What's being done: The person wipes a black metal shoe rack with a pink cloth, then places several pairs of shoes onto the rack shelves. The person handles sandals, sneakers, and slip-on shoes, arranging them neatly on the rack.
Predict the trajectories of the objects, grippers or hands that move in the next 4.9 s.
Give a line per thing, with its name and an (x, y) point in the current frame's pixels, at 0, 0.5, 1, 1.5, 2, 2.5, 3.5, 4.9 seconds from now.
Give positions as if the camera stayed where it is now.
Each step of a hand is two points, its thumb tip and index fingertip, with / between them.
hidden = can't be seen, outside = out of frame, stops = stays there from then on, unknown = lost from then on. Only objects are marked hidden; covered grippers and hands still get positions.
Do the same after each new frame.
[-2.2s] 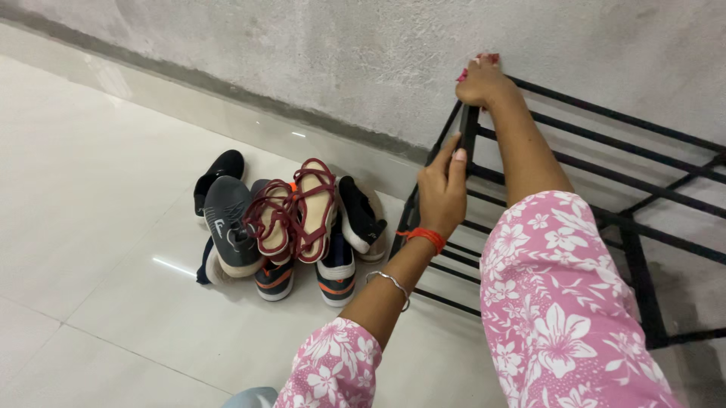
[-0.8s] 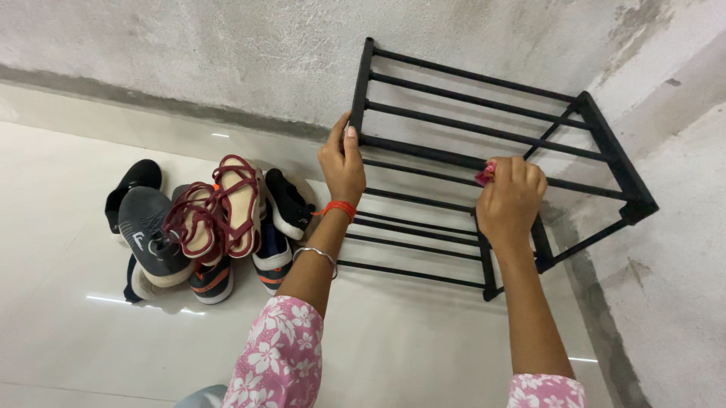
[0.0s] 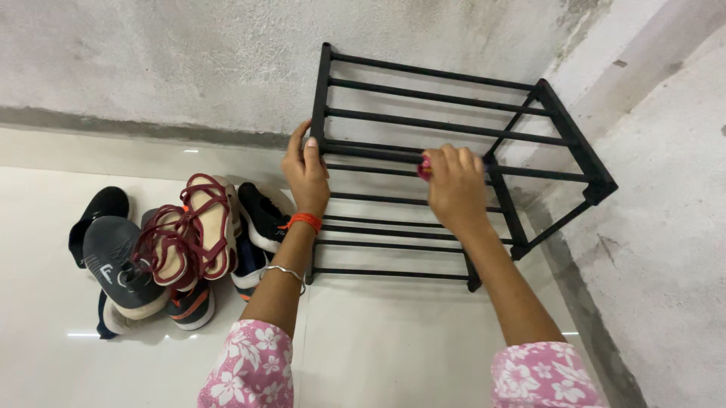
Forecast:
pink patterned cloth: (425, 168) (622, 136) (583, 138) (570, 143) (559, 128) (538, 120) (539, 116) (311, 96)
left hand: (310, 137)/(312, 119) (307, 138)/(311, 119) (307, 134)/(313, 117) (302, 137)/(314, 121) (304, 136)/(313, 120) (304, 137)/(314, 122) (296, 142)/(307, 127) (300, 147)/(319, 146)
right hand: (434, 170)/(428, 154) (636, 174)/(630, 147) (579, 147)/(576, 133) (569, 145)/(570, 128) (565, 130)/(557, 114) (536, 94)/(536, 92) (542, 117)/(538, 102) (289, 101)/(308, 80)

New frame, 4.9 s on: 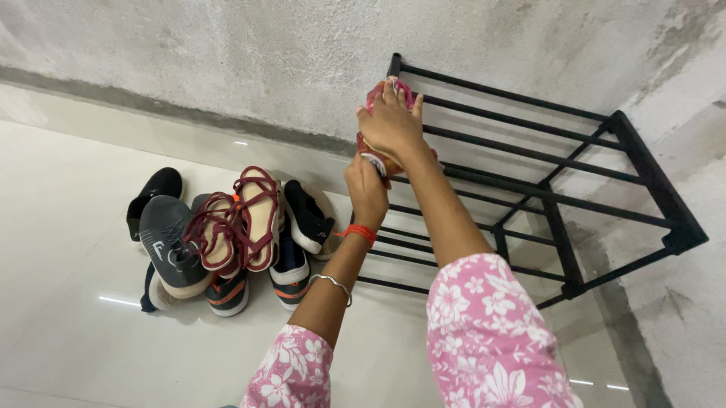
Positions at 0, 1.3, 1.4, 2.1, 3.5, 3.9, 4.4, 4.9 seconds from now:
pink patterned cloth: (383, 108) (385, 119) (379, 127) (435, 178) (442, 178) (529, 204) (616, 224) (616, 190)
left hand: (366, 158)/(384, 160) (375, 151)/(384, 160) (397, 163)/(383, 146) (363, 151)/(379, 133) (372, 158)/(391, 139) (372, 157)/(391, 138) (376, 160)/(396, 138) (377, 159)/(389, 132)
right hand: (361, 111)/(382, 92) (383, 134)/(385, 109) (386, 147)/(387, 122) (451, 167)/(453, 169) (420, 153)/(422, 174) (547, 184)/(538, 205) (637, 204)/(626, 224) (684, 164)/(642, 187)

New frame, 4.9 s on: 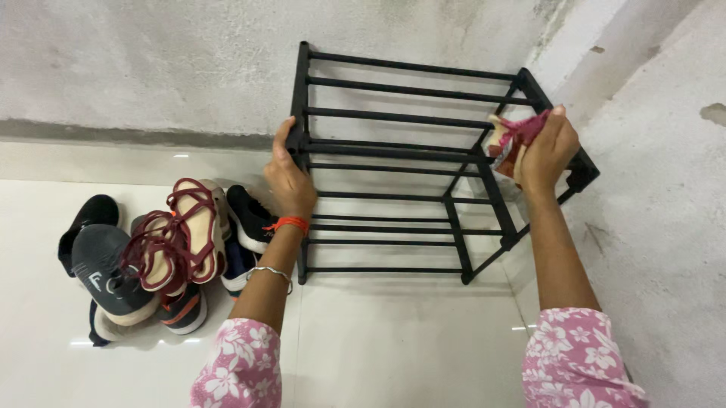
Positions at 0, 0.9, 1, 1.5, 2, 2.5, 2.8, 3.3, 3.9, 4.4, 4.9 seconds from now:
pink patterned cloth: (514, 138) (329, 138) (326, 137) (393, 141) (508, 147) (393, 139) (331, 134) (330, 137) (445, 148) (512, 151) (394, 68)
right hand: (561, 104)/(535, 132) (289, 98)/(321, 129) (290, 100)/(323, 130) (375, 105)/(397, 125) (506, 110)/(515, 133) (380, 100)/(395, 120) (292, 80)/(314, 109) (292, 90)/(321, 121) (427, 116)/(447, 143) (509, 114)/(514, 134) (407, 48)/(400, 38)

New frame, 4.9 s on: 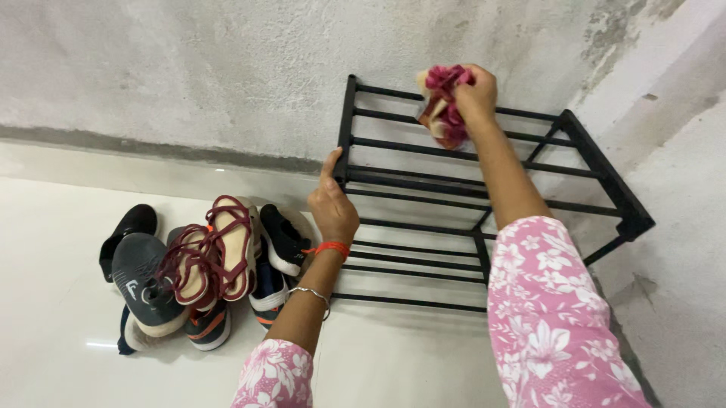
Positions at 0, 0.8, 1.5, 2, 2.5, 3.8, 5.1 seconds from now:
pink patterned cloth: (444, 102) (404, 127) (416, 128) (359, 128) (437, 140) (362, 79) (360, 88)
right hand: (458, 84)/(452, 75) (415, 130)/(416, 120) (427, 130)/(430, 127) (360, 130)/(366, 118) (451, 133)/(452, 123) (364, 79)/(368, 81) (364, 87)/(364, 83)

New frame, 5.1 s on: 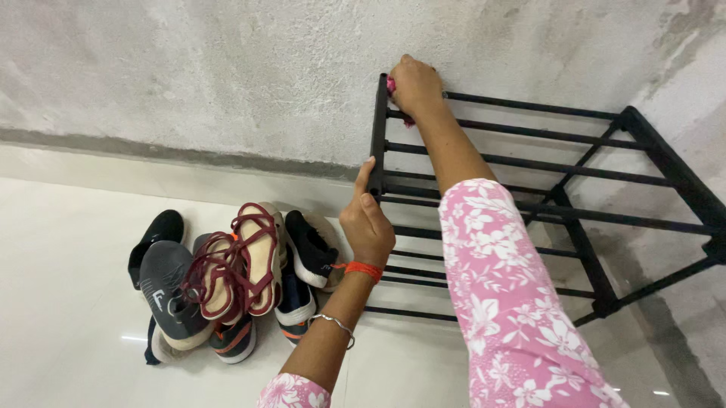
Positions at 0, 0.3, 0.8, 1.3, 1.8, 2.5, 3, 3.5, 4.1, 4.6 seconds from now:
pink patterned cloth: (394, 90) (434, 95) (440, 95) (595, 114) (628, 115) outside (468, 252) (377, 243) (357, 247) (366, 219)
left hand: (364, 191)/(370, 157) (361, 190)/(367, 157) (361, 188)/(367, 155) (359, 188)/(368, 157) (357, 188)/(368, 158) (363, 184)/(371, 154) (363, 190)/(370, 157) (349, 185)/(361, 155) (367, 186)/(370, 158) (364, 184)/(365, 153)
right hand: (398, 89)/(398, 85) (393, 84)/(397, 82) (432, 92)/(443, 94) (600, 115)/(605, 109) (629, 124)/(632, 123) outside (463, 262)/(475, 241) (382, 251)/(381, 238) (354, 259)/(366, 246) (348, 235)/(351, 231)

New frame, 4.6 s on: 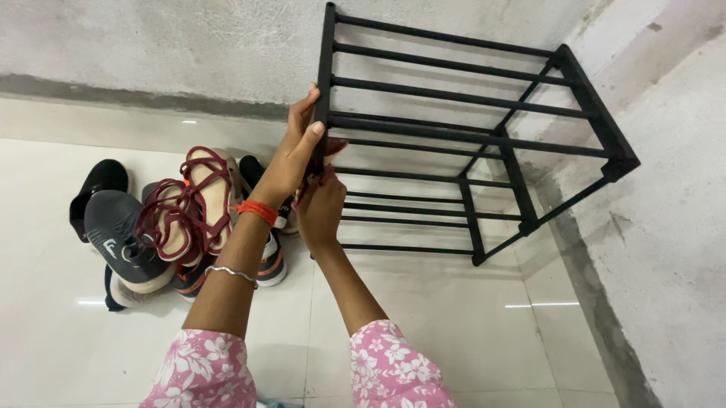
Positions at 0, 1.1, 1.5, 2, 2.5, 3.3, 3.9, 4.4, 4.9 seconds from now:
pink patterned cloth: (322, 159) (584, 178) (554, 197) (559, 192) (532, 227) (334, 202) (472, 212) (330, 204) (349, 207)
left hand: (319, 121)/(318, 89) (462, 220)/(462, 189) (445, 225)/(454, 194) (444, 226)/(452, 197) (382, 210)/(378, 195) (328, 198)/(323, 179) (322, 198)/(317, 183) stops
right hand: (306, 175)/(309, 172) (578, 189)/(607, 183) (555, 202)/(568, 193) (560, 196)/(585, 185) (509, 241)/(534, 218) (337, 220)/(343, 192) (473, 219)/(482, 203) (337, 212)/(336, 200) (357, 213)/(357, 202)

